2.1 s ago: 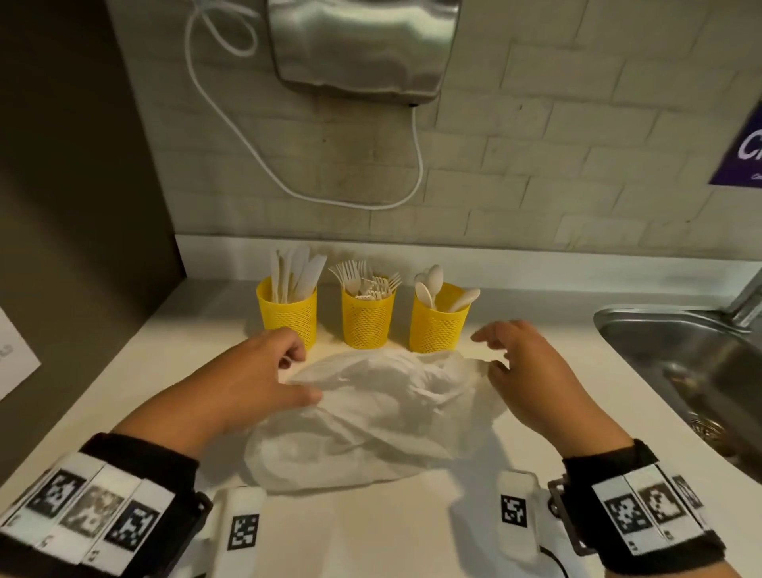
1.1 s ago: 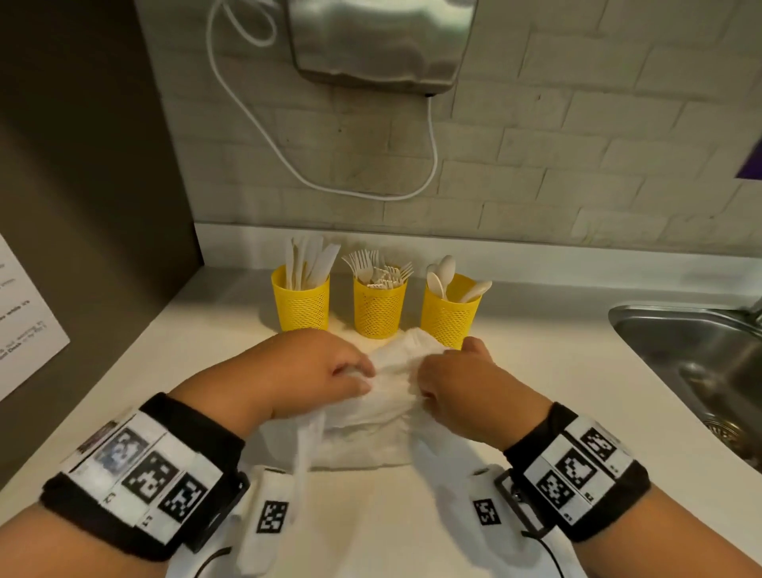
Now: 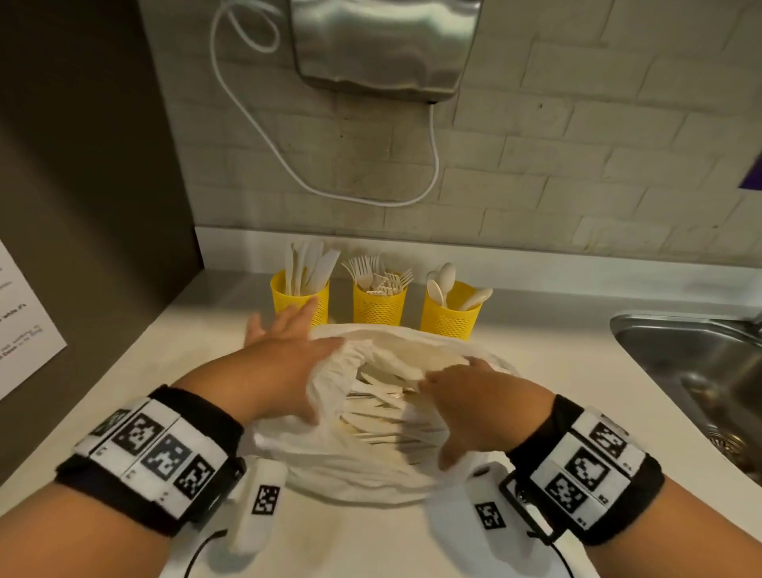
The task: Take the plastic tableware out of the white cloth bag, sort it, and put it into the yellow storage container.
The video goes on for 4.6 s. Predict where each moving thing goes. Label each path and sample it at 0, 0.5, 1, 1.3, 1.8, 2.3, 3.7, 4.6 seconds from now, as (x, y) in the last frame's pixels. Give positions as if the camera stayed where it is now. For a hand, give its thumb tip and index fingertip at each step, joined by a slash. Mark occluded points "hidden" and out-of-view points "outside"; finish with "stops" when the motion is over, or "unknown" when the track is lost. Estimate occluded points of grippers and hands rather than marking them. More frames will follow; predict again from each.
white cloth bag: (381, 417) (371, 426) (372, 419) (361, 412) (369, 420) (380, 422) (373, 407) (373, 407)
bunch of mixed plastic cutlery: hidden hidden hidden (340, 408) (345, 422) (395, 325) (486, 153) (366, 302)
left hand: (322, 416)/(349, 342) (314, 456)/(336, 360) (327, 452)/(337, 329) (305, 445)/(315, 338) (321, 445)/(339, 348) (350, 437)/(378, 362) (357, 228)/(424, 273) (400, 321)/(403, 307)
right hand: (434, 459)/(419, 388) (429, 434)/(412, 379) (386, 452)/(374, 364) (372, 423)/(379, 402) (376, 436)/(388, 413) (392, 376)/(390, 354) (439, 155)/(451, 131) (352, 358)/(321, 329)

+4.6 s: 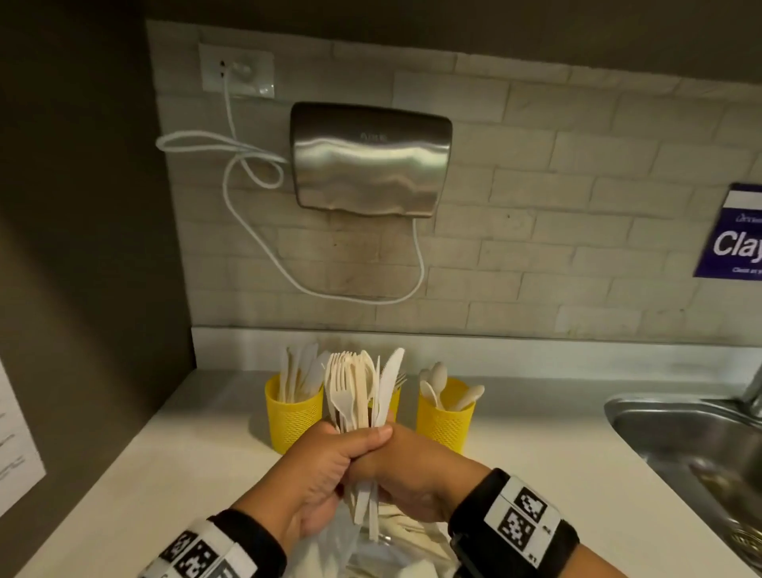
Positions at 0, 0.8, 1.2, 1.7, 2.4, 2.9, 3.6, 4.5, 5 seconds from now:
bunch of mixed plastic cutlery: (361, 417) (349, 425) (329, 438) (291, 447) (251, 455) (270, 448) (348, 413) (355, 416) (270, 422)
few white plastic knives: hidden (377, 454) (411, 400) (355, 381) (308, 375) (300, 373) (308, 373) (308, 373) hidden
white plastic knife: hidden hidden hidden hidden hidden hidden hidden (369, 427) (336, 337)
left hand: (396, 439)/(398, 421) (380, 443)/(385, 418) (355, 440)/(359, 435) (321, 447)/(328, 444) (284, 455)/(278, 466) (299, 448)/(298, 455) (346, 427)/(358, 429) (379, 428)/(376, 395) (297, 422)/(295, 414)
right hand: (348, 480)/(316, 449) (370, 418)/(362, 421) (413, 374)/(397, 368) (346, 392)/(334, 398) (302, 393)/(306, 386) (308, 353)/(311, 357) (322, 420)/(315, 426) (359, 412)/(377, 408) (341, 326)/(341, 329)

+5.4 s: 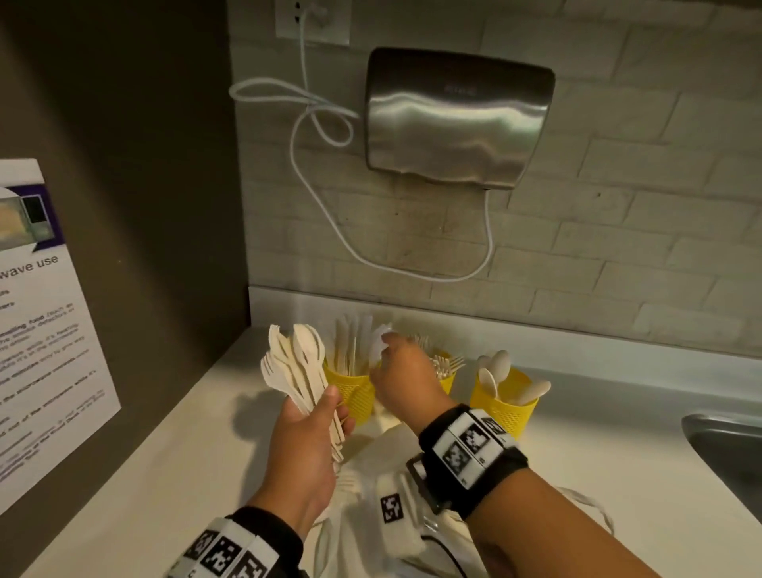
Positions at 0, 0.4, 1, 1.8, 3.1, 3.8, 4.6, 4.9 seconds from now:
bunch of mixed plastic cutlery: (305, 381) (404, 384) (419, 387) (417, 392) (399, 392) (420, 403) (394, 365) (393, 365)
few white plastic forks: hidden hidden hidden hidden (455, 408) (472, 372) (491, 338) (430, 385)
left hand: (333, 387)/(329, 371) (419, 401)/(422, 374) (424, 407)/(422, 372) (436, 428)/(428, 394) (434, 426)/(429, 420) (448, 482)/(449, 471) (417, 404)/(399, 386) (399, 388)/(407, 389)
right hand: (378, 365)/(378, 345) (412, 388)/(411, 405) (439, 397)/(437, 390) (452, 386)/(441, 382) (422, 378)/(420, 384) (439, 357)/(440, 368) (457, 310)/(470, 325) (389, 385)/(389, 373)

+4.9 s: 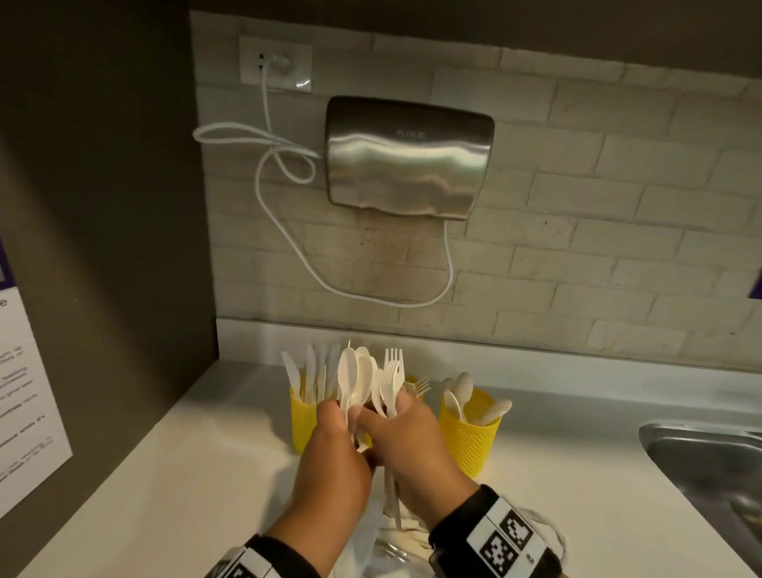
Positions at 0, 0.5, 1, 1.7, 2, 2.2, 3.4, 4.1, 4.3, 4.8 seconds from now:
bunch of mixed plastic cutlery: (356, 393) (324, 411) (299, 405) (329, 395) (361, 396) (367, 402) (217, 415) (282, 388) (284, 384) (407, 379)
few white plastic forks: (392, 411) (475, 305) (390, 360) hidden hidden hidden hidden (396, 385) stops
white plastic knife: hidden hidden hidden hidden (364, 350) (382, 362) (333, 353) (334, 366) hidden hidden
left hand: (362, 416)/(370, 416) (355, 430)/(338, 426) (328, 430)/(315, 426) (342, 422)/(350, 415) (374, 409)/(383, 417) (398, 449)/(392, 436) (254, 419)/(257, 421) (310, 407)/(312, 411) (310, 399)/(316, 405) (385, 416)/(380, 426)
right hand: (351, 414)/(352, 402) (461, 291)/(467, 282) (388, 352)/(411, 310) (370, 354)/(390, 334) (391, 371)/(355, 374) (383, 389)/(363, 377) (329, 354)/(331, 357) (327, 401)/(318, 371) (327, 382)/(317, 361) (385, 384)/(398, 386)

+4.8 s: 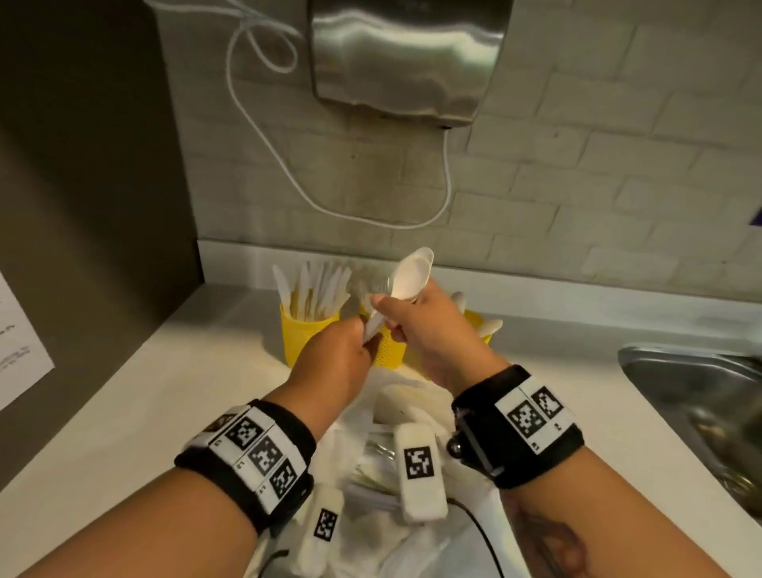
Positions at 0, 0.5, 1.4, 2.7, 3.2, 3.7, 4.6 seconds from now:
white cloth bag: (387, 477) (387, 477) (399, 487) (395, 525) (427, 519) (438, 507) (438, 507)
bunch of mixed plastic cutlery: (399, 290) (522, 255) (460, 317) stops
bunch of white plastic knives: hidden hidden hidden (382, 445) (422, 396) (428, 352) (426, 298)
left hand: (375, 330)/(370, 340) (416, 349)/(405, 360) (327, 439)/(360, 427) (350, 521)/(362, 411) (353, 432)/(337, 435) (369, 406)/(367, 406) (346, 309)/(410, 334)
right hand: (376, 297)/(389, 298) (505, 251)/(512, 247) (456, 307)/(479, 272) (407, 470)/(395, 439) (442, 438)/(438, 422) (433, 397)/(441, 390) (377, 329)/(383, 314)

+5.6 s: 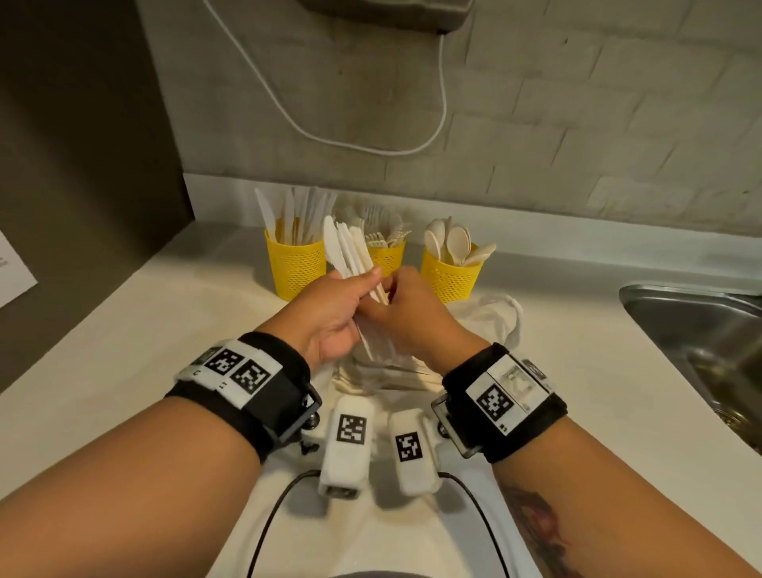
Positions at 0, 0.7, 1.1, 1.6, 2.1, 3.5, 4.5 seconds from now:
bunch of white plastic knives: (355, 272) (349, 276) (355, 276) (354, 290) (346, 264) (395, 259) (406, 250)
left hand: (383, 273)/(382, 269) (373, 283)/(373, 271) (366, 279)/(377, 270) (359, 279)/(367, 272) (352, 265)/(371, 260) (368, 267)/(377, 264) (383, 290)/(357, 282)
right hand: (350, 296)/(379, 295) (380, 284)/(363, 278) (363, 292)/(356, 288) (364, 294)/(356, 287) (362, 280)/(362, 294) (376, 253)/(378, 259) (373, 256)/(376, 255)

